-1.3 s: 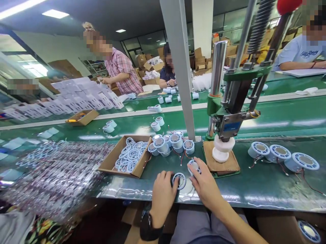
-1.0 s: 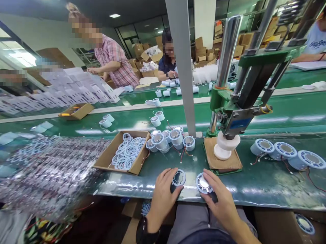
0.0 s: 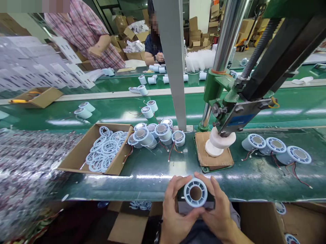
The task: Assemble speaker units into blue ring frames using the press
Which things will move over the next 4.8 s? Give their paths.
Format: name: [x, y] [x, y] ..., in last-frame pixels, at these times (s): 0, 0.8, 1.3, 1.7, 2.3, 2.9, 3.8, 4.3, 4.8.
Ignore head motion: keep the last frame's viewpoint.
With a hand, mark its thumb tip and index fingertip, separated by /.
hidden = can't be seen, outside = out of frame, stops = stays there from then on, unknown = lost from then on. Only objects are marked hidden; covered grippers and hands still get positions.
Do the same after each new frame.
light blue cylindrical speaker unit: [196, 194] [205, 206] [200, 211] [200, 211] [201, 217] [202, 220] [197, 216] [200, 223] [194, 209]
light blue slotted ring frame: [196, 192] [207, 209] [207, 216] [207, 216] [205, 225] [206, 228] [201, 221] [210, 231] outside
left hand: [198, 206]/[174, 175] [212, 234]/[179, 189] [216, 237]/[180, 185] [214, 237]/[179, 186] outside/[171, 201] outside/[185, 204] [204, 239]/[181, 199] outside/[190, 208] outside
right hand: [196, 200]/[212, 177] [204, 223]/[239, 190] [196, 228]/[206, 193] [196, 229]/[206, 192] [202, 233]/[242, 205] [202, 235]/[242, 201] [202, 239]/[224, 189] outside/[214, 200] [194, 221]/[197, 191]

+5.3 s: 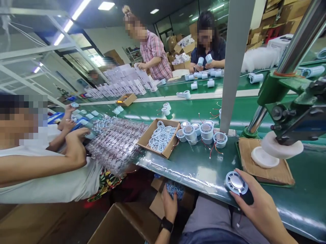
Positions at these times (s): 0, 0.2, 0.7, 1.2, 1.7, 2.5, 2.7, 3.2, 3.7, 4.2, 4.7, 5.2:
light blue cylindrical speaker unit: [236, 183] [234, 180] [236, 182] [235, 182] [235, 186] [234, 184] [232, 185] [249, 203] [246, 206] [245, 205] [252, 215] [246, 208]
light blue slotted ring frame: hidden hidden [161, 130] [209, 178] [235, 183] [234, 183] [233, 182] [250, 204] [250, 209] [244, 208] [256, 227] [246, 208]
left hand: [173, 186]/[168, 180] [153, 172]/[153, 166] [161, 127]/[160, 128] [208, 179]/[209, 166] [237, 188]/[234, 166] [235, 189]/[226, 166] [237, 188]/[224, 167] [259, 220]/[242, 183] [251, 224]/[232, 183] [245, 222]/[226, 183] [246, 223]/[234, 200] [244, 218]/[241, 189]
right hand: [235, 187]/[234, 171] [233, 186]/[231, 172] [236, 188]/[230, 172] [236, 189]/[231, 174] [240, 193]/[241, 169] [240, 192]/[246, 168] [238, 194]/[234, 169] [249, 207]/[256, 183] [251, 212]/[257, 188] [252, 211]/[296, 208] [253, 222]/[268, 209] [249, 215]/[302, 209]

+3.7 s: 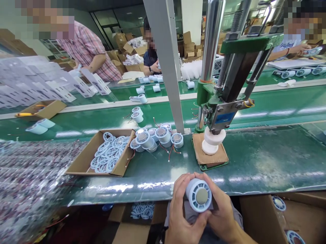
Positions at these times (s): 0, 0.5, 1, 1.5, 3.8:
light blue cylindrical speaker unit: [198, 195] [195, 195] [200, 201] [196, 197] [209, 145]
light blue slotted ring frame: [201, 196] [195, 199] [203, 210] [197, 197] [210, 141]
left hand: [203, 209]/[187, 179] [200, 209]/[181, 181] [200, 209]/[183, 196] [199, 206]/[193, 181] [215, 149]/[211, 135]
right hand: [203, 197]/[202, 175] [201, 197]/[222, 181] [204, 206]/[209, 190] [201, 202]/[226, 179] unknown

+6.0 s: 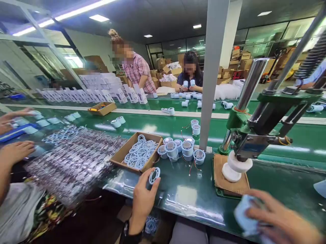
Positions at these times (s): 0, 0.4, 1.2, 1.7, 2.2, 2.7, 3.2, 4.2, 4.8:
light blue slotted ring frame: [154, 176] [143, 192] [196, 205] [211, 223] [208, 221] [203, 217] [200, 211] [207, 211] [208, 167]
light blue cylindrical speaker unit: [247, 214] [163, 163] stops
light blue cylindrical speaker unit: [268, 236] [249, 225] [219, 209] [227, 208] [225, 207] [224, 209] [220, 207] [219, 208] [222, 172]
left hand: [158, 176]/[156, 169] [146, 197]/[144, 185] [203, 216]/[198, 187] [220, 241]/[206, 192] [224, 241]/[213, 198] [219, 231]/[209, 196] [217, 223]/[208, 193] [214, 216]/[211, 194] [223, 179]/[219, 164]
right hand: [259, 213]/[243, 208] [179, 182]/[166, 175] [218, 218]/[214, 196] [231, 220]/[221, 197] [229, 213]/[224, 193] [243, 206]/[238, 185] [219, 216]/[223, 192] [222, 216]/[228, 194] outside

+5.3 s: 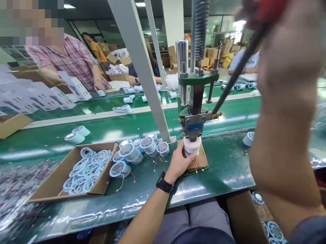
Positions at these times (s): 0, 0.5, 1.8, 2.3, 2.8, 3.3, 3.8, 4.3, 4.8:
light blue slotted ring frame: [192, 148] [195, 145] hidden [241, 137] hidden hidden hidden hidden hidden
light blue cylindrical speaker unit: [192, 152] [191, 152] [223, 138] [243, 137] [243, 137] [243, 137] hidden hidden hidden
light blue slotted ring frame: hidden hidden [164, 182] [163, 182] [162, 183] [102, 222] [165, 185] [170, 186] [180, 186]
light blue cylindrical speaker unit: hidden hidden hidden hidden hidden hidden [188, 186] [188, 186] [181, 189]
press lever with red knob: [241, 85] [266, 103] [222, 71] stops
left hand: [197, 153]/[192, 140] [196, 159]/[189, 140] [159, 187]/[167, 181] unknown

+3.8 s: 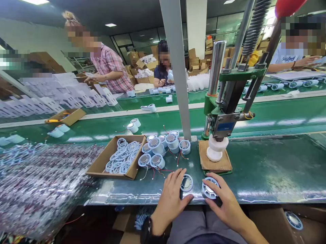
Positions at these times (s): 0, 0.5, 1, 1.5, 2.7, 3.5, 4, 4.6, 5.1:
light blue slotted ring frame: [186, 182] [191, 185] [204, 186] [204, 185] [201, 184] [118, 233] hidden hidden hidden
light blue cylindrical speaker unit: [210, 188] [211, 188] [204, 189] [204, 187] [204, 189] [199, 180] [198, 183] [199, 183] [210, 185]
light blue slotted ring frame: hidden hidden hidden hidden hidden hidden hidden [141, 158] [188, 187]
left hand: [187, 191]/[187, 170] [189, 197]/[187, 167] [201, 194]/[200, 171] [200, 194]/[204, 171] [202, 194]/[190, 168] outside/[108, 228] [108, 204]/[102, 197] [144, 165]/[144, 165] [186, 198]/[188, 178]
right hand: [209, 195]/[202, 182] [210, 194]/[203, 182] [205, 191]/[211, 174] [203, 191]/[215, 172] [202, 190]/[217, 166] [196, 185]/[199, 168] [195, 187]/[196, 172] [198, 187]/[198, 172] [207, 189]/[209, 174]

